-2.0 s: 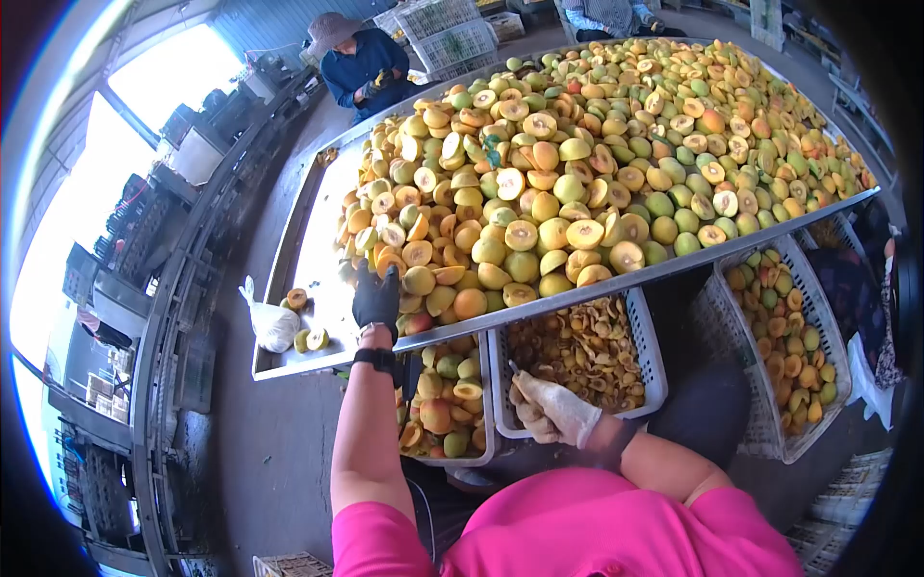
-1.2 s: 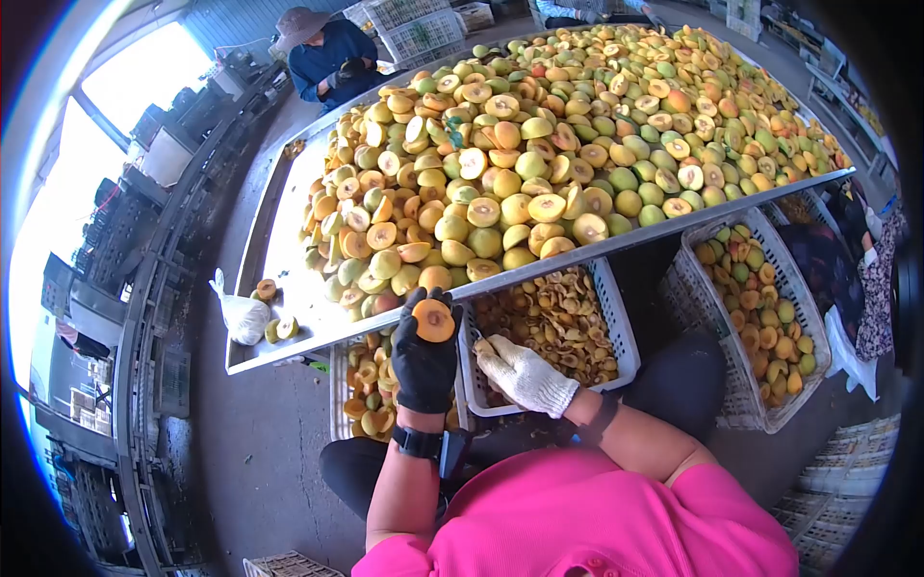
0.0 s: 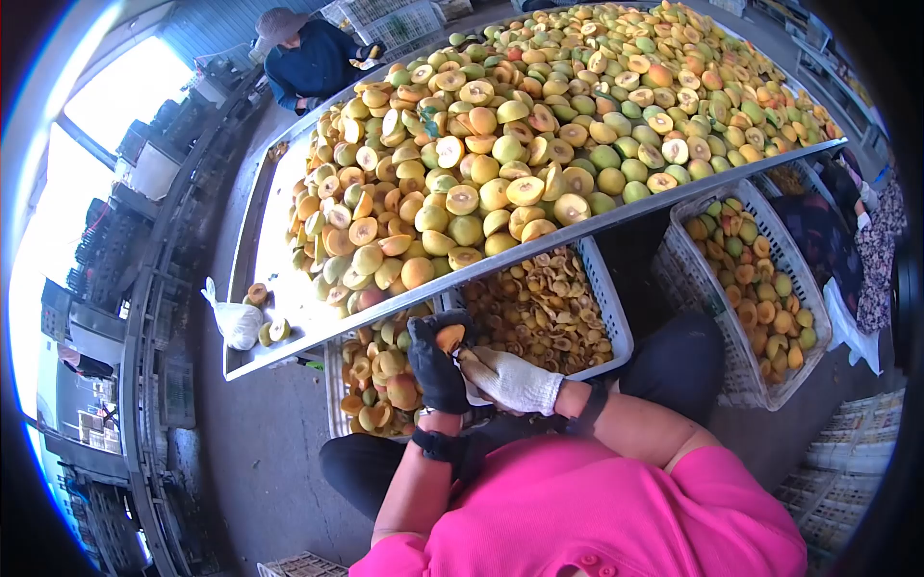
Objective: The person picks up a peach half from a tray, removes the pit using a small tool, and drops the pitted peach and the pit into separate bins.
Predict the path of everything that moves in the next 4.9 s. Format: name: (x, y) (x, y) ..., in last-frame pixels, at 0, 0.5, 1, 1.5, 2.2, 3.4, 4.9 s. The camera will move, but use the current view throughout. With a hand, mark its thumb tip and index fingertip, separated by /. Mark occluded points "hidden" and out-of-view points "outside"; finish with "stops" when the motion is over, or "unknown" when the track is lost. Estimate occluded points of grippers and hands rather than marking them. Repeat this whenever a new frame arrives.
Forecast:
small pitting tool: (462, 355) (467, 383) (471, 328) (463, 328) (464, 337) (467, 363) (456, 349)
peach half: hidden hidden (354, 276) (363, 276) (452, 331) (456, 350) hidden
left hand: (419, 322)/(459, 321) (414, 326)/(456, 339) (362, 273)/(347, 262) (373, 278)/(361, 262) (460, 330)/(454, 312) (423, 321)/(461, 333) (361, 281)/(341, 277)
right hand: (465, 374)/(464, 374) (470, 369)/(476, 401) (481, 328)/(477, 358) (470, 333)/(471, 363) (466, 356)/(473, 350) (467, 370)/(481, 395) (458, 348)/(467, 376)

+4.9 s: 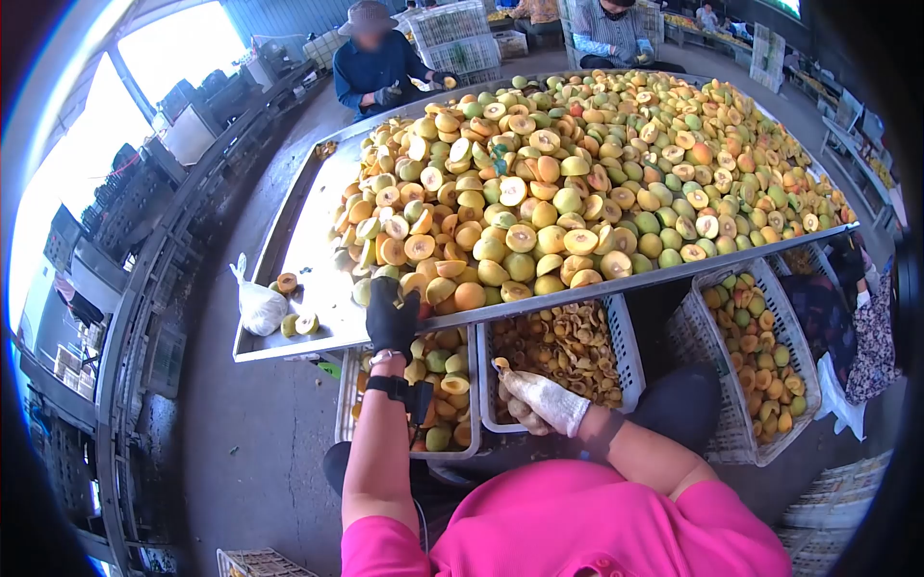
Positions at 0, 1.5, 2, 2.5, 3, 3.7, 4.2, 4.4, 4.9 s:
small pitting tool: (504, 372) (493, 384) (490, 396) (513, 386) (524, 351) (517, 345) (524, 336) (504, 359) (500, 371)
peach half: (404, 296) (483, 369) (491, 382) (433, 369) hidden hidden hidden hidden hidden
peach half: hidden hidden hidden hidden (449, 264) (482, 329) (493, 357) (483, 351) (486, 368)
peach pit: hidden hidden hidden (502, 369) (524, 344) (517, 333) (525, 326) hidden hidden
left hand: (416, 293)/(395, 286) (445, 348)/(486, 350) (468, 342)/(502, 368) (413, 342)/(431, 342) (465, 268)/(438, 256) (498, 345)/(477, 310) (490, 361)/(477, 342) (489, 362)/(476, 343) (480, 357)/(495, 343)
right hand: (507, 372)/(509, 398) (489, 400)/(490, 400) (493, 399)/(506, 425) (523, 372)/(515, 405) (529, 351)/(528, 381) (516, 352)/(512, 373) (522, 347)/(520, 359) (505, 376)/(508, 378) (496, 391)/(500, 381)

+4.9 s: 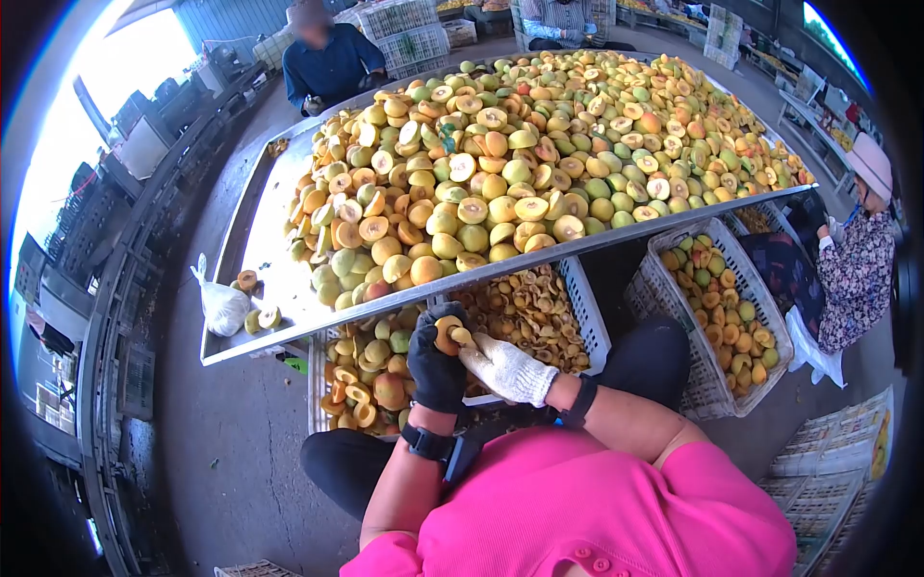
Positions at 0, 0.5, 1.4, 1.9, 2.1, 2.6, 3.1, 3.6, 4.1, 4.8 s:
small pitting tool: (462, 338) (461, 349) (473, 363) (484, 329) (488, 329) (476, 316) (461, 309) (459, 322) (459, 342) (483, 350)
peach half: (448, 335) (445, 336) (422, 346) hidden hidden hidden hidden hidden hidden hidden
peach half: hidden hidden hidden hidden (430, 264) (414, 261) (438, 301) (442, 313) (450, 326) (387, 340)
peach pit: hidden hidden (473, 341) (482, 319) (484, 321) (470, 306) hidden hidden hidden hidden
left hand: (441, 324)/(454, 309) (414, 319)/(447, 317) (384, 324)/(410, 330) (446, 277)/(423, 258) (448, 275)/(424, 255) (424, 264)/(404, 245) (435, 301)/(434, 275) (449, 311)/(444, 289) (416, 297)/(458, 312) (369, 320)/(386, 320)
right hand: (461, 358)/(464, 349) (454, 357)/(450, 364) (481, 349)/(482, 379) (486, 320)/(487, 354) (487, 332)/(489, 356) (482, 313)/(478, 344) (459, 325)/(462, 337) (456, 332)/(464, 328) (457, 356)/(457, 353) (489, 334)/(486, 367)

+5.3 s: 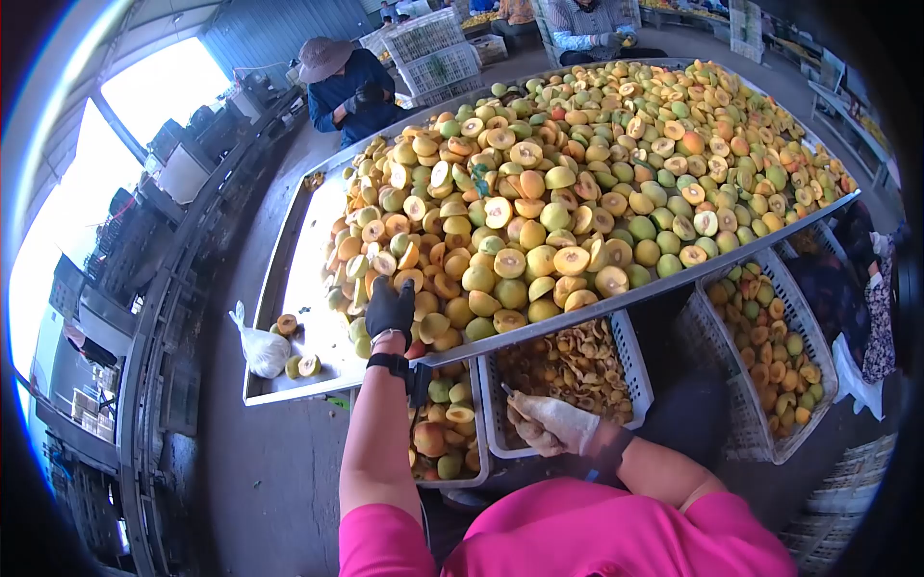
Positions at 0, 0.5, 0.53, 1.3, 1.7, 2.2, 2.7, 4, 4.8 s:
small pitting tool: (508, 391) (505, 385) (505, 385) (493, 387) (496, 406) (500, 431) (521, 391) (476, 393) (484, 412)
peach half: (409, 283) (426, 293) (428, 301) (476, 383) (483, 392) (495, 400) hidden hidden hidden
peach half: hidden hidden hidden hidden hidden hidden hidden (452, 387) (471, 398)
left hand: (411, 287)/(386, 282) (428, 296)/(422, 285) (429, 303)/(423, 288) (485, 377)/(478, 354) (447, 366)/(484, 367) (464, 370)/(500, 380) (363, 357)/(365, 348) (462, 382)/(448, 360) (451, 383)/(459, 373)
right hand: (517, 395)/(523, 422) (513, 397)/(511, 418) (511, 396)/(508, 415) (493, 409)/(495, 400) (496, 426)/(494, 416) (506, 420)/(507, 451) (531, 383)/(521, 410) (474, 407)/(482, 403) (482, 427)/(482, 425)

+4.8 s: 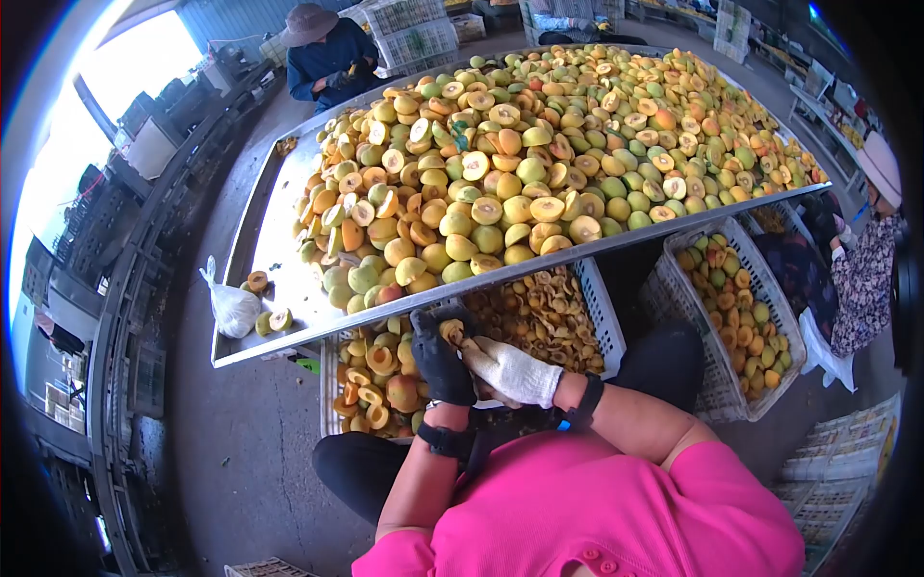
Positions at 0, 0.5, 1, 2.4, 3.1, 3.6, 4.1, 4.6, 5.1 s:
small pitting tool: (466, 345) (473, 359) (477, 372) (472, 313) (474, 337) (471, 350) (471, 367) (493, 342) (492, 326)
peach half: (452, 332) (466, 343) (464, 350) hidden hidden hidden hidden hidden hidden
peach half: hidden hidden hidden (446, 310) (457, 327) (464, 336) (455, 339) hidden hidden
peach pit: hidden hidden hidden hidden hidden hidden (458, 348) (484, 323) (487, 314)
left hand: (432, 315)/(440, 307) (445, 311)/(478, 332) (437, 314)/(471, 337) (446, 312)/(441, 286) (462, 315)/(455, 301) (429, 308)/(459, 308) (422, 311)/(452, 313) (386, 282)/(372, 268) (413, 249)/(392, 233)
right hand: (465, 359)/(463, 360) (472, 362)/(481, 390) (479, 358)/(486, 389) (478, 324)/(476, 346) (468, 361)/(472, 348) (475, 356)/(484, 384) (476, 352)/(473, 386) (502, 328)/(496, 353) (499, 323)/(495, 350)

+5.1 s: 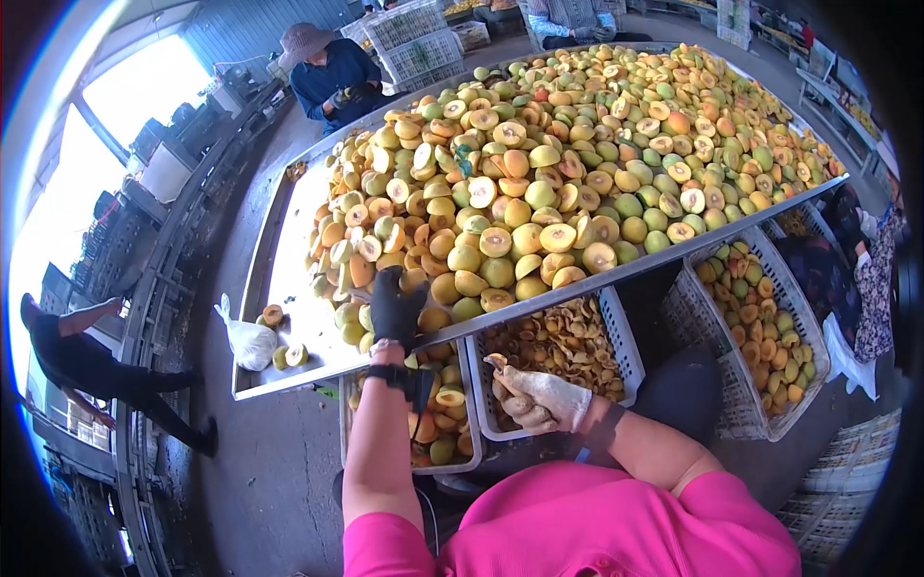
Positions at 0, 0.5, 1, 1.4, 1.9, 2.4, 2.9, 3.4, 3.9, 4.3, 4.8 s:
small pitting tool: (501, 371) (486, 357) (486, 375) (492, 387) (463, 383) (478, 406) (480, 420) (503, 405) (512, 402) (515, 396) (514, 346)
peach half: (413, 281) (458, 352) (469, 362) (478, 378) (447, 370) (465, 389) (481, 405) hidden hidden hidden hidden
peach half: (481, 192) (481, 192) (481, 192) (481, 192) (481, 192) (481, 192) (481, 192) (481, 192) (481, 189) (476, 194) (454, 261)
peach pit: (495, 359) (501, 338) hidden hidden hidden hidden hidden hidden hidden hidden hidden
left hand: (421, 287)/(399, 270) (473, 353)/(457, 326) (476, 362)/(466, 339) (479, 368)/(482, 353) (436, 373)/(439, 343) (432, 364)/(471, 371) (462, 372)/(492, 393) (402, 363)/(420, 370) (482, 204)/(468, 182) (485, 203)/(464, 183) (451, 260)/(446, 240)
right hand: (508, 367)/(505, 395) (491, 367)/(492, 390) (486, 395)/(498, 382) (492, 401)/(508, 387) (462, 396)/(461, 410) (472, 415)/(479, 431) (481, 424)/(498, 445) (507, 408)/(520, 431) (514, 407)/(523, 404) (518, 407)/(533, 397) (519, 371)/(510, 361)

